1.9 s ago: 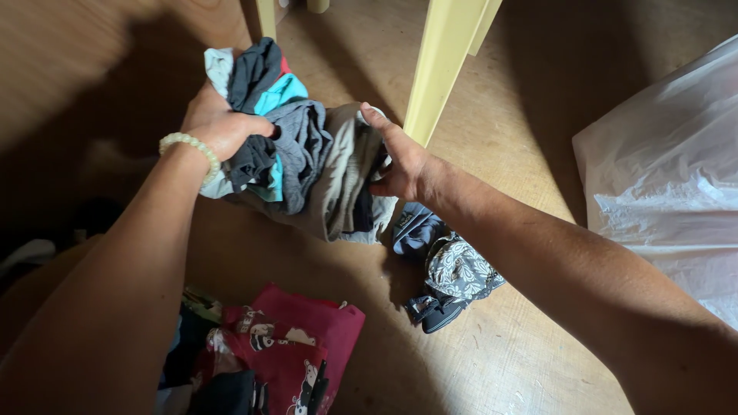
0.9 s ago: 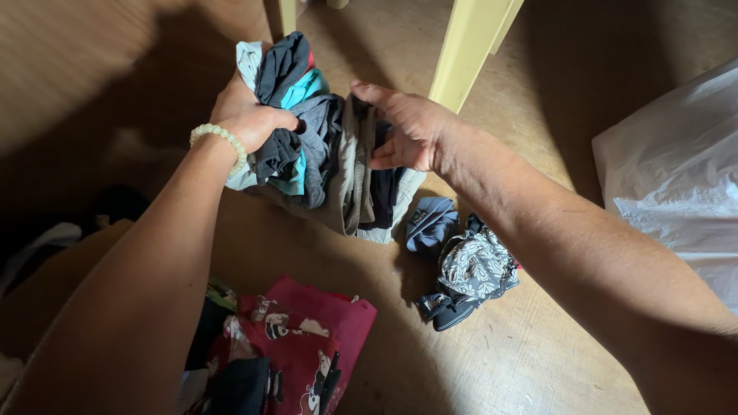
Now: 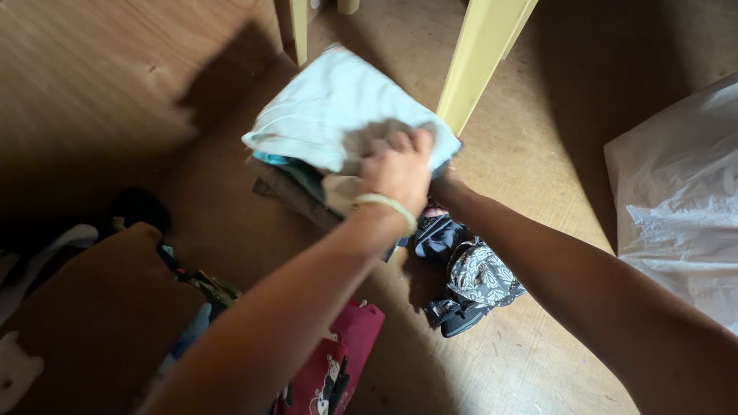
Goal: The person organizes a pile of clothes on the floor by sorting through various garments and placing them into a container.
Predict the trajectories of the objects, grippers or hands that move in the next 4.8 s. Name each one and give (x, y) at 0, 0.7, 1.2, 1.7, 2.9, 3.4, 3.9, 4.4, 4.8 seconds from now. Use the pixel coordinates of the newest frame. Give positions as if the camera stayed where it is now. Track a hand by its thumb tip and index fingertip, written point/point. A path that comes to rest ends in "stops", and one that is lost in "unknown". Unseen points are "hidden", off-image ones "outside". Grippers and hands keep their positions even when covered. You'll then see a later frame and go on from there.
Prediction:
stack of folded clothes: (344, 133) (348, 133) (352, 133) (327, 139) stops
gray floral patterned bra: (482, 274) (482, 274) (482, 274) (496, 275) (536, 104) (524, 136) (563, 114) (596, 155) (560, 234)
left hand: (413, 158)/(409, 135) (403, 123)/(391, 112) (441, 202)/(425, 121) (481, 256)/(482, 223) (464, 49)/(456, 85) (482, 66)/(495, 62) (507, 106)/(506, 110) (534, 105)/(525, 92) (559, 200)/(531, 169)
right hand: (423, 174)/(425, 170) (450, 129)/(439, 127) (445, 113)/(440, 121) (481, 235)/(479, 227) (586, 141)/(541, 135) (590, 58)/(569, 80) (570, 48)/(552, 47) (561, 77)/(536, 80) (562, 177)/(543, 182)

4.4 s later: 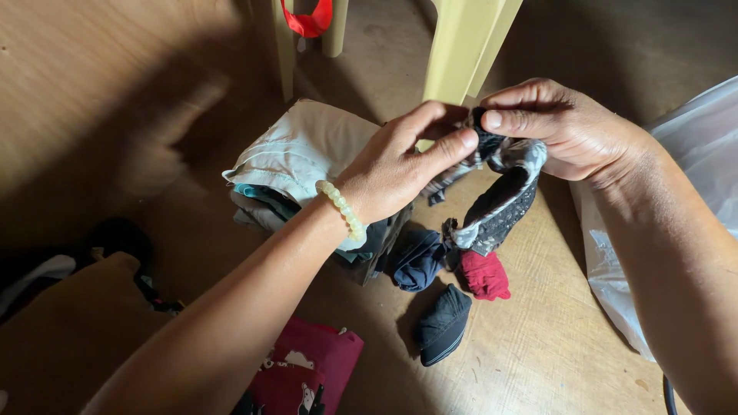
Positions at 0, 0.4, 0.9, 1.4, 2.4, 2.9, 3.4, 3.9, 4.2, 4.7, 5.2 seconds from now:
gray floral patterned bra: (496, 184) (479, 250) (443, 255) (456, 245) (500, 286) (505, 310) (500, 307) (501, 315) (501, 310) (497, 308) (489, 261)
left hand: (468, 142)/(466, 130) (498, 222)/(477, 196) (495, 308)/(487, 314) (488, 281)/(480, 284) (493, 304)/(490, 311) (485, 331)/(480, 327) (479, 329)/(474, 324) (480, 329)/(472, 323) (480, 326)/(474, 322) (475, 316)/(470, 317) (483, 255)/(478, 265)
right hand: (496, 117)/(478, 119) (505, 202)/(493, 206) (512, 272)/(498, 272) (506, 266)/(495, 258) (508, 295)/(506, 293) (494, 311)/(498, 312) (488, 306)/(490, 307) (489, 312)/(485, 311) (490, 307)/(481, 308) (490, 303)/(474, 302) (510, 228)/(500, 225)

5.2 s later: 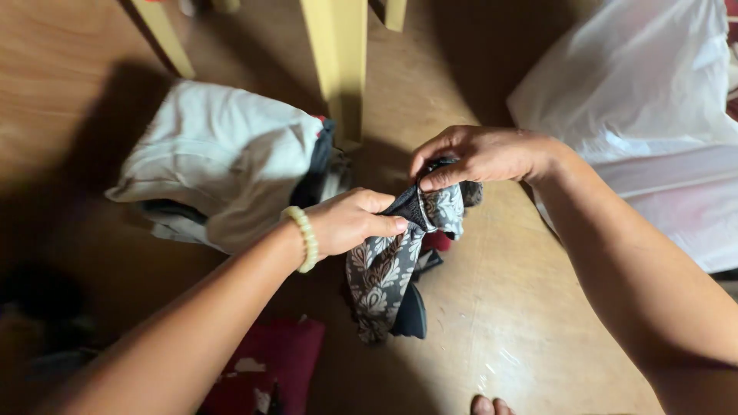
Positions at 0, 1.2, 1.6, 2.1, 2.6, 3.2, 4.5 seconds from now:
gray floral patterned bra: (398, 242) (262, 257) (239, 215) (242, 179) (221, 183) (116, 168) (310, 155)
left hand: (403, 229)/(403, 238) (229, 165)/(225, 166) (108, 110)/(93, 137) (111, 101)/(76, 90) (115, 126)/outside outside (256, 158)/(226, 109)
right hand: (424, 195)/(418, 190) (278, 161)/(273, 140) (318, 209)/(288, 177) (331, 197)/(306, 167) (317, 193)/(291, 159) (333, 186)/(304, 91) (357, 53)/(324, 62)

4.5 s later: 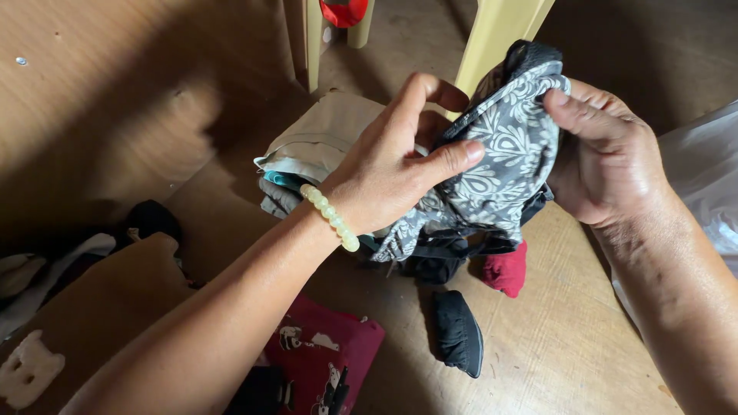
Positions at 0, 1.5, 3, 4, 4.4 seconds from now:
gray floral patterned bra: (498, 156) (469, 177) (382, 150) (384, 206) (384, 206)
blue-gray underwear: (436, 263) (436, 263) (436, 263) (436, 263) (455, 253)
left hand: (479, 146)/(453, 110) (479, 163)/(474, 168) (388, 129)/(362, 113) (421, 151)/(413, 116) (463, 199)/(468, 170)
right hand: (557, 91)/(524, 92) (501, 116)/(488, 104) (443, 147)/(443, 99) (453, 262)/(445, 248) (446, 260)/(442, 240)

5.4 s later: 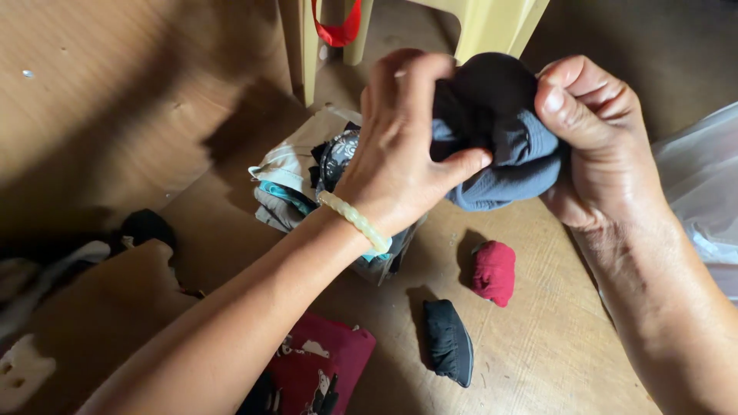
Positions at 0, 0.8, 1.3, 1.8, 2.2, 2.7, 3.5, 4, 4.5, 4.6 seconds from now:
blue-gray underwear: (498, 136) (470, 141) (432, 118) (415, 141) (431, 153) (448, 150) (445, 148) (458, 160) (424, 150) (420, 143)
left hand: (476, 157)/(453, 74) (457, 164)/(456, 63) (431, 115)/(399, 101) (396, 119)/(372, 96) (399, 132)/(386, 109) (405, 135)/(396, 115) (409, 130)/(400, 108) (440, 152)/(424, 134) (406, 157)/(398, 130) (407, 154)/(399, 131)
right hand: (552, 93)/(550, 101) (506, 114)/(504, 99) (446, 166)/(465, 119) (418, 212)/(448, 137) (470, 144)/(493, 122) (465, 140)/(495, 114) (441, 161)/(475, 113) (470, 145)/(486, 119) (416, 195)/(450, 114) (423, 197)/(430, 142)

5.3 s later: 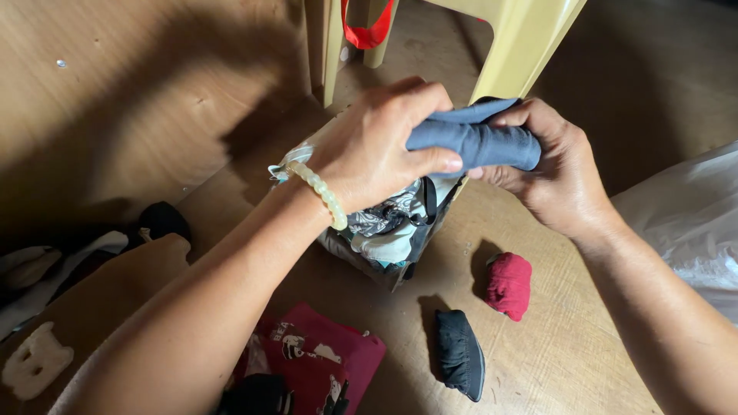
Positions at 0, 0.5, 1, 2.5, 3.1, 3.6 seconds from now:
gray floral patterned bra: (392, 207) (375, 180) (401, 158) (422, 174) stops
blue-gray underwear: (475, 138) (350, 131) (353, 141) (332, 147) hidden hidden
red rolled underwear: (509, 285) (509, 285) (509, 285) (506, 265) (532, 130) (405, 139)
black rolled underwear: (460, 353) (460, 353) (460, 353) (474, 376) (453, 88) (369, 111)
left hand: (456, 165)/(440, 122) (336, 129)/(318, 134) (342, 150)/(333, 140) (457, 364)/(475, 347) (455, 132)/(418, 76) (379, 135)/(348, 97)
right hand: (464, 173)/(484, 131) (385, 224)/(378, 178) (394, 194)/(411, 151) (493, 270)/(514, 242) (531, 131)/(548, 119) (396, 169)/(420, 110)

